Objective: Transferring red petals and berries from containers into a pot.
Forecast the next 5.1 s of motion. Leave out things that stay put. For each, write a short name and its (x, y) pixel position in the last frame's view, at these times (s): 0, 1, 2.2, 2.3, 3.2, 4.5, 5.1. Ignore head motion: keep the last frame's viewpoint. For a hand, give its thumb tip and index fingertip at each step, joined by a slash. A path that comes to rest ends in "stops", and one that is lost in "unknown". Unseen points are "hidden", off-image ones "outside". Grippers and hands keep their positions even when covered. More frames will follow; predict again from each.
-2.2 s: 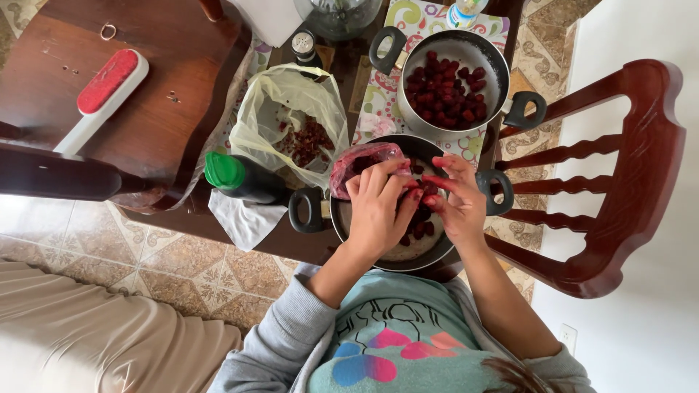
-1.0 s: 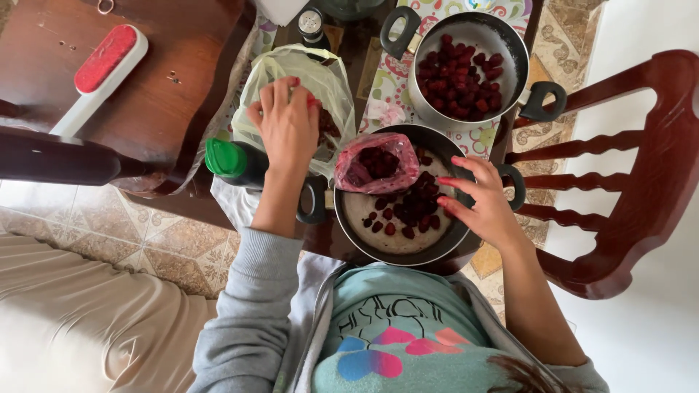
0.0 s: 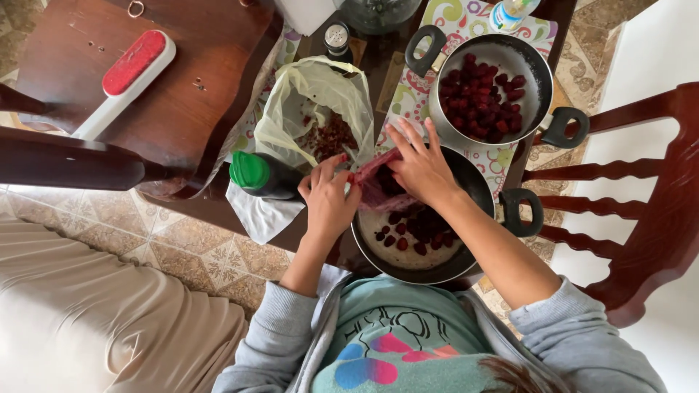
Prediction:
small pink-stained plastic bag: (383, 182) (373, 201) (406, 204) stops
dark red berry: hidden hidden (429, 188) (429, 190) (429, 192) (438, 202) (436, 197)
left hand: (356, 188)/(351, 178) (362, 197)/(356, 182) (419, 198)/(418, 181) (416, 198)/(421, 182) (420, 200)/(426, 180) (430, 214)/(439, 189) (422, 199)/(427, 185)
right hand: (397, 176)/(400, 172) (390, 176)/(391, 165) (430, 203)/(437, 187) (430, 203)/(439, 187) (431, 205)/(439, 189) (443, 213)/(438, 201) (438, 206)/(437, 197)

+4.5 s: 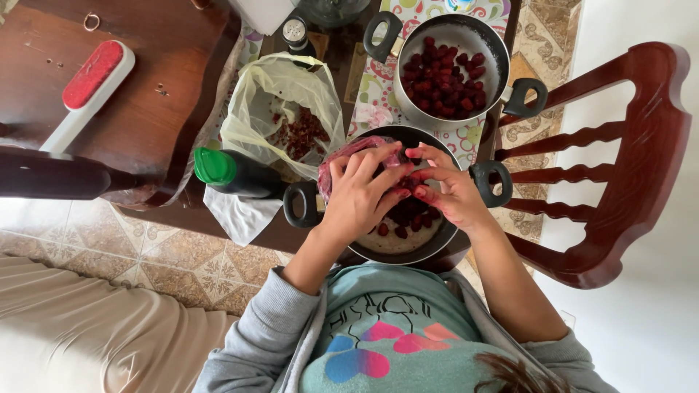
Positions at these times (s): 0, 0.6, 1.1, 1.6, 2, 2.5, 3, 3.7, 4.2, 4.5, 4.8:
dark red berry: (410, 182) (408, 178) (416, 177) (420, 179) (412, 174) (412, 171) (409, 176) (429, 181) (443, 187) (426, 180) (422, 179)
left hand: (402, 195)/(406, 168) (393, 181)/(396, 166) (391, 181)/(386, 162) (305, 112)/(301, 111) (331, 130)/(327, 121) (399, 182)/(396, 162) (397, 186)/(397, 170) (348, 159)/(352, 148) (300, 127)/(299, 122) (387, 177)/(388, 164) (407, 188)/(407, 171)
right hand: (417, 194)/(411, 182) (412, 188)/(410, 179) (422, 183)/(416, 167) (428, 186)/(420, 169) (417, 186)/(413, 165) (414, 185)/(414, 163) (418, 186)/(418, 169) (437, 192)/(428, 170) (455, 197)/(434, 180) (434, 192)/(427, 171) (425, 193)/(427, 170)

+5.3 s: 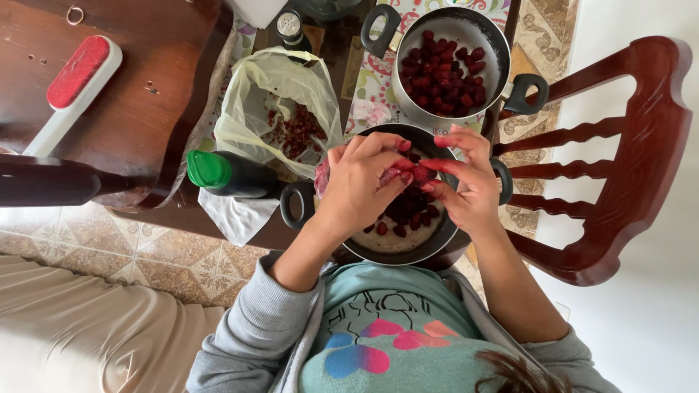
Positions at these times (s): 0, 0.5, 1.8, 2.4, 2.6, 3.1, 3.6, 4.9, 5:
dark red berry: (421, 174) (416, 178) (430, 166) (416, 171) (423, 170) (439, 175) (449, 161) (471, 75) (466, 79)
left hand: (406, 183)/(406, 170) (401, 183)/(401, 164) (412, 174)/(409, 160) (401, 178)/(401, 162) (396, 175)/(393, 162) (298, 110)/(290, 102) (294, 112)/(291, 105) (305, 106)/(299, 104) (293, 107)/(288, 100)
right hand: (422, 190)/(426, 166) (416, 192)/(422, 168) (427, 178)/(439, 158) (420, 180)/(429, 164) (419, 183)/(427, 164) (452, 182)/(440, 165) (461, 170)/(435, 166) (465, 83)/(473, 67) (466, 86)/(477, 69)

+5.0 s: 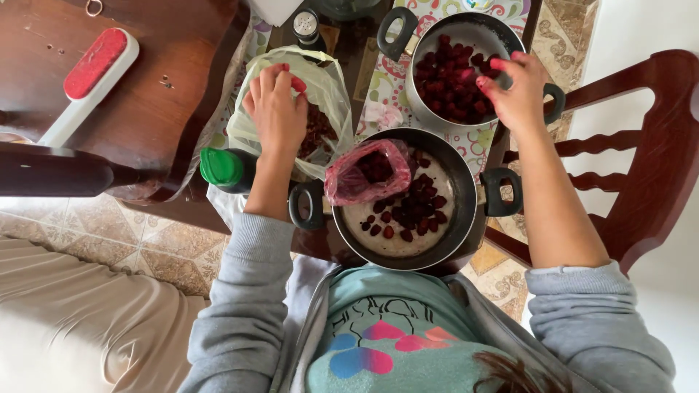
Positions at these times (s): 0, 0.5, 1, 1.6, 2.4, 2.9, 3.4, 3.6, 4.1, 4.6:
small pink-stained plastic bag: (368, 171) (368, 171) (354, 178) (349, 185) (355, 183) (361, 194) stops
small dark berry: hidden hidden hidden hidden hidden (434, 170) (432, 177) (431, 176) (431, 178) (417, 168)
left hand: (304, 96)/(299, 89) (305, 110)/(306, 102) (307, 115)/(303, 104) (327, 117)/(310, 112) (312, 128)/(318, 119) (290, 123)/(344, 112) (299, 142)/(358, 112) (306, 122)/(333, 99) (309, 110)/(305, 100) (339, 136)/(342, 132)
right hand: (480, 81)/(493, 64) (389, 168)/(388, 155) (381, 168)/(385, 164) (377, 187)/(372, 176) (375, 179)/(382, 173) (438, 179)/(429, 168) (439, 186)/(431, 170) (438, 185)/(433, 168) (437, 188)/(431, 172) (420, 178)/(415, 163)

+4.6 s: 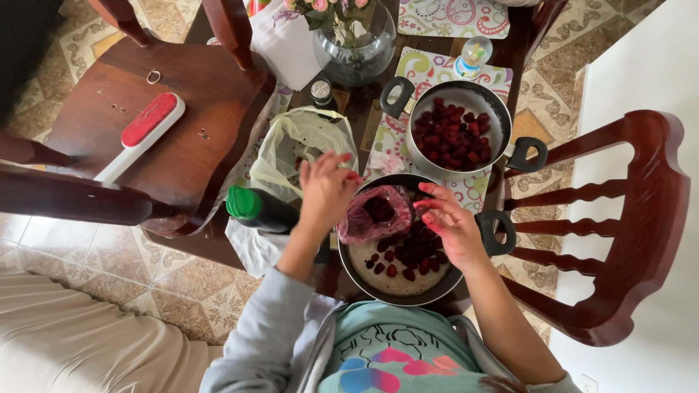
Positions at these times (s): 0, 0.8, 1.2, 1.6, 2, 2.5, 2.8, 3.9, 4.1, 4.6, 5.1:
small dark berry: (422, 211) (401, 225) (402, 227) (413, 233) (425, 223) (429, 219) (435, 223) (403, 223) (406, 222) (403, 221) (400, 232)
left hand: (352, 184)/(354, 181) (393, 228)/(390, 222) (395, 233)/(393, 218) (403, 236)/(398, 221) (415, 227)/(414, 216) (423, 222)/(420, 212) (421, 227)/(428, 215) (405, 234)/(397, 218) (406, 232)/(397, 218) (400, 229)/(394, 222) (397, 242)/(393, 234)
right hand: (425, 220)/(420, 206) (408, 230)/(406, 218) (406, 234)/(411, 222) (412, 235)/(424, 225) (428, 222)/(439, 225) (433, 227)/(441, 220) (438, 234)/(445, 225) (413, 234)/(411, 222) (415, 230)/(411, 218) (414, 228)/(410, 216) (412, 240)/(407, 227)

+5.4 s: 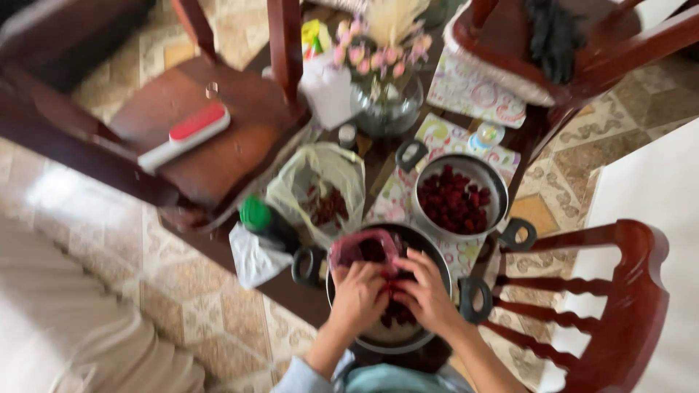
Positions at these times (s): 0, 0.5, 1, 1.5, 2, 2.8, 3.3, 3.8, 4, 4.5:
small dark berry: (390, 287) (398, 294) (409, 301) (409, 290) (406, 289) (423, 290) (420, 279) (420, 273) stops
left hand: (387, 296)/(386, 288) (393, 302)/(392, 292) (404, 309)/(409, 294) (404, 298)/(405, 285) (400, 295)/(403, 279) (348, 220)/(344, 212) (342, 214)/(341, 205) (414, 274)/(407, 261) (408, 271)/(405, 260) (407, 273)/(410, 265)
right hand: (397, 297)/(396, 285) (405, 307)/(408, 295) (414, 313)/(417, 300) (414, 300)/(417, 287) (411, 296)/(416, 286) (425, 301)/(421, 282) (421, 288)/(419, 275) (418, 285)/(425, 272) stops

